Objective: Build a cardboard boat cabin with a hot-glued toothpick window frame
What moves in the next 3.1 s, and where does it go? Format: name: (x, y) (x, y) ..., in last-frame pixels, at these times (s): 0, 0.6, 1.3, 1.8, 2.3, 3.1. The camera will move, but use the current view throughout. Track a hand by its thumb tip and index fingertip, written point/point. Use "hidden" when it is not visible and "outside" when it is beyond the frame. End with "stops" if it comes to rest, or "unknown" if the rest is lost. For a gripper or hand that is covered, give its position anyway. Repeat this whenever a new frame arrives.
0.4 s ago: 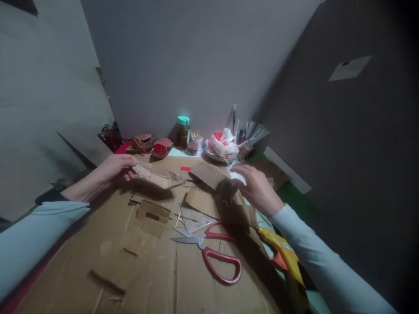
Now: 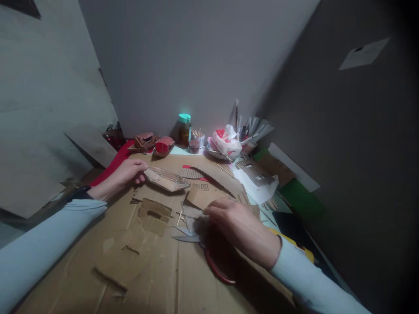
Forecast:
plain cardboard boat hull: (166, 180) (165, 180) (161, 178) (158, 176) stops
short toothpick piece: (179, 216) (180, 208) (183, 189) (206, 177) (201, 178) (202, 180)
left hand: (151, 164)/(149, 170) (149, 166)/(148, 170) (183, 176)/(179, 188) (204, 181)/(189, 194) (200, 180)/(191, 193) (196, 178)/(192, 191)
right hand: (212, 218)/(208, 227) (174, 208)/(176, 211) (203, 191)/(193, 198) (215, 183)/(209, 175) (199, 184)/(195, 195) (241, 177)/(242, 191)

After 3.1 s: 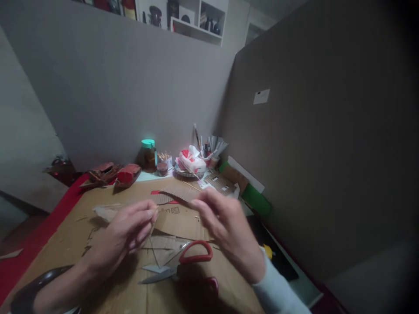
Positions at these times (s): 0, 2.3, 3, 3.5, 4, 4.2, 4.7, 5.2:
short toothpick piece: (157, 211) (175, 209) (172, 223) (177, 209) (173, 204) (171, 202) (169, 198) (167, 194)
left hand: (156, 208)/(153, 222) (183, 207)/(179, 223) unknown
right hand: (192, 200)/(195, 212) (190, 205)/(187, 218) (176, 226)/(177, 223) (180, 214)/(187, 220) (186, 192)/(190, 205) (199, 177)/(201, 180) stops

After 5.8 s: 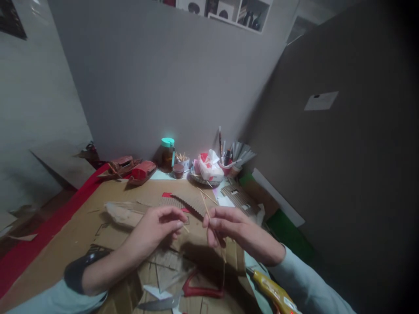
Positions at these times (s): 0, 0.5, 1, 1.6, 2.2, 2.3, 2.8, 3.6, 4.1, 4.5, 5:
long thin wooden stick: (208, 211) (184, 247) (153, 295) (121, 287) (154, 278) (155, 276) (161, 259) (166, 261) (171, 261) (174, 253) (184, 249)
right hand: (206, 219)/(205, 229) (186, 263)/(184, 287) (170, 295)/(167, 308) (163, 289)/outside (162, 270)/(157, 284) (163, 268)/(163, 284) (170, 266)/(168, 269) (171, 271)/(170, 272) (178, 264)/(177, 274) (177, 267)/(175, 269) (183, 253)/(180, 262)

